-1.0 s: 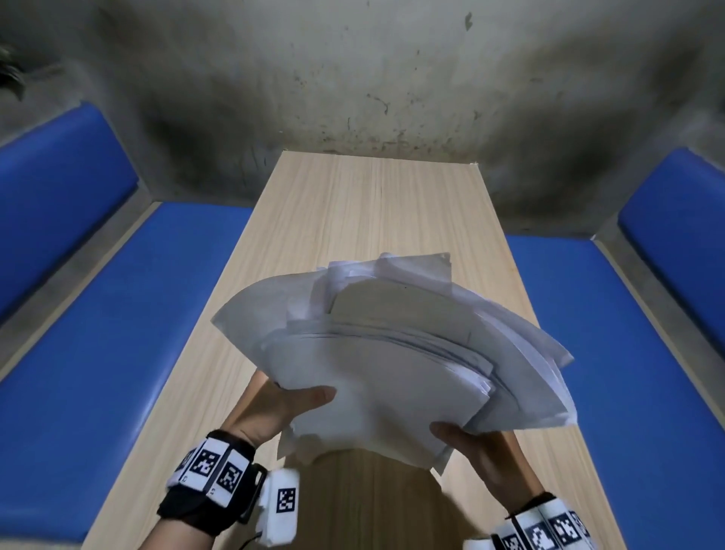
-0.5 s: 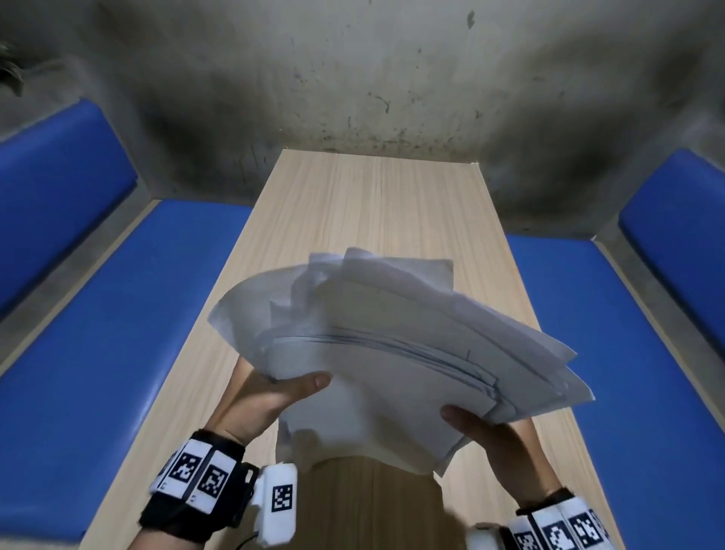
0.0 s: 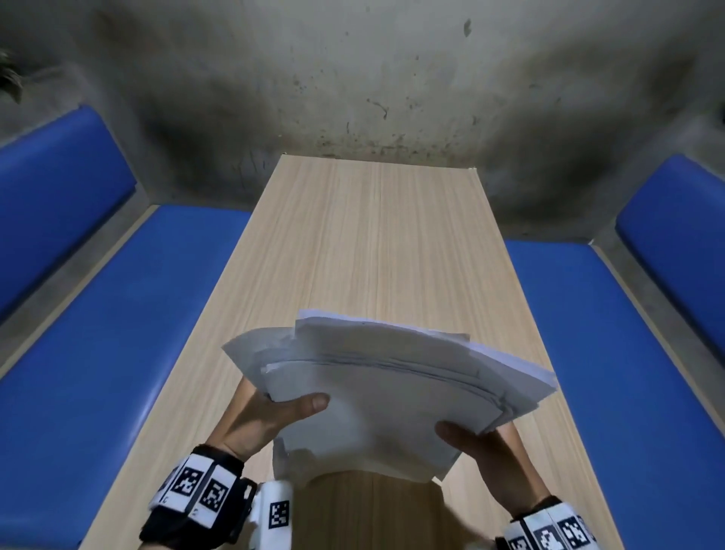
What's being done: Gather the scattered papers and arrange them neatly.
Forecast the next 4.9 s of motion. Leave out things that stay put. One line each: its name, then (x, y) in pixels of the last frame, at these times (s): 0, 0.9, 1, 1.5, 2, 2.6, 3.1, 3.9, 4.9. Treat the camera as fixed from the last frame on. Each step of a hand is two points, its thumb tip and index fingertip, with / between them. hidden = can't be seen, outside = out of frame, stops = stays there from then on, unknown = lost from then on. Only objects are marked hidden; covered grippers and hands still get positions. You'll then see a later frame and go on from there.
stack of white papers: (383, 392) (389, 392) (390, 393) (385, 408) (383, 401) (372, 384) (385, 380) (401, 362) (376, 388)
left hand: (332, 399)/(319, 357) (323, 335)/(320, 339) (316, 320)/(317, 337) (304, 361)/(305, 332) (347, 394)/(335, 354) (350, 367)/(338, 350) (350, 373)/(339, 348) (353, 357)/(343, 336) (321, 429)/(323, 429)
right hand: (432, 441)/(441, 390) (425, 412)/(435, 380) (422, 416)/(435, 386) (440, 402)/(439, 387) (422, 413)/(437, 374) (452, 409)/(421, 390) (408, 396)/(411, 393) (444, 388)/(455, 375) (425, 463)/(415, 457)

